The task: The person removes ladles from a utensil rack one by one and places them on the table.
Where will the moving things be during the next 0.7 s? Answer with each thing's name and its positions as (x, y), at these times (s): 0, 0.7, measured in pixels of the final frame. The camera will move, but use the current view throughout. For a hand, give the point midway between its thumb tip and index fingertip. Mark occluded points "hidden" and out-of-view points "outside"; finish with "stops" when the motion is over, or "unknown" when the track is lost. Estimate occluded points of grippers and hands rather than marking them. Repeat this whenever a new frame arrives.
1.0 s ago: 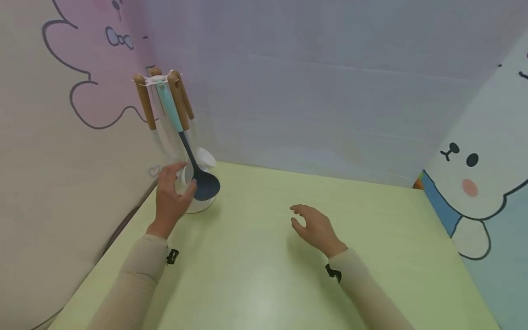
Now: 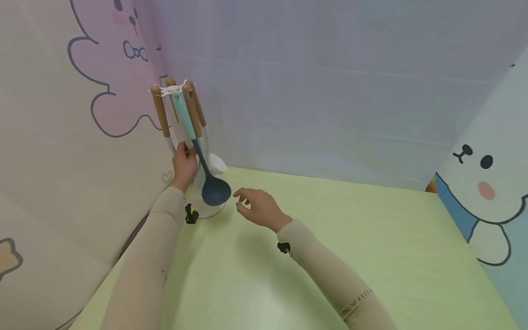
white utensil rack with hanging ladles: (190, 149) (205, 158)
dark ladle with mint handle: (198, 149) (212, 161)
white ladle with wooden handle: (201, 141) (215, 151)
left hand: (190, 144) (205, 154)
right hand: (234, 201) (259, 182)

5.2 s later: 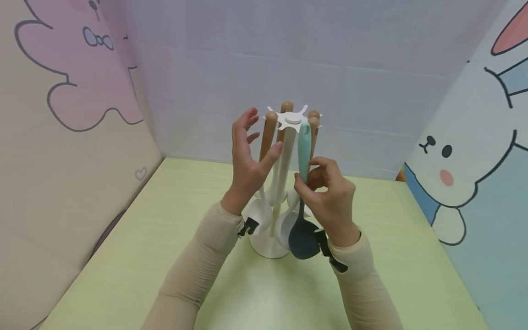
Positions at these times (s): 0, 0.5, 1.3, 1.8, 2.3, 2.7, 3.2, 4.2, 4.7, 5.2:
dark ladle with mint handle: (303, 190) (303, 188) (327, 184) (345, 184) (362, 187) (377, 192) (393, 200) (413, 218) (418, 223) (421, 231)
left hand: (266, 127) (276, 112) (272, 113) (269, 111) stops
right hand: (304, 171) (305, 170) (333, 164) (352, 162) (369, 164) (385, 169) (402, 175) (418, 189) (418, 194) (419, 200)

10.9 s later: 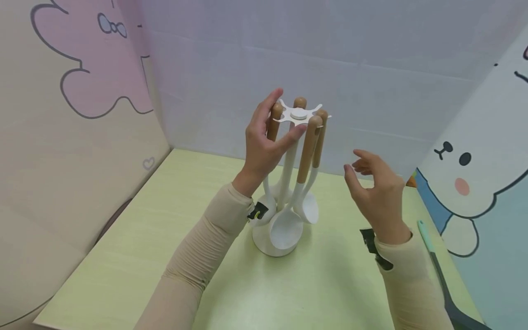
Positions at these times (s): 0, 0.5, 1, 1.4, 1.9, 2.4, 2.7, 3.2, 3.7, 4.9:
white ladle with wooden handle: (300, 184) (300, 184) (301, 184) (301, 184) (303, 185) (305, 185) (305, 185) (306, 187) (308, 189) (314, 199)
right hand: (349, 160) (315, 163) (303, 170) (303, 170) (304, 171) (306, 169) (306, 169) (307, 171) (310, 174) (315, 183)

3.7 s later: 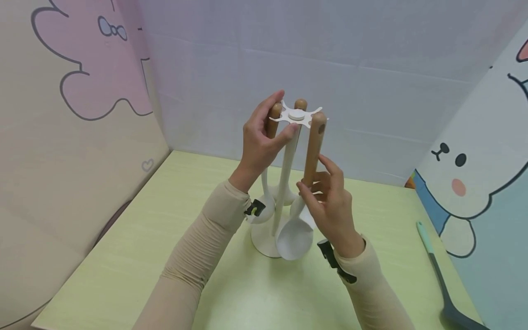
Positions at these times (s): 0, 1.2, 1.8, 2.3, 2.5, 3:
white ladle with wooden handle: (306, 189) (312, 199) (321, 202) (333, 208) (338, 211) (352, 216)
right hand: (308, 174) (313, 183) (322, 186) (333, 189) (338, 190) (353, 192)

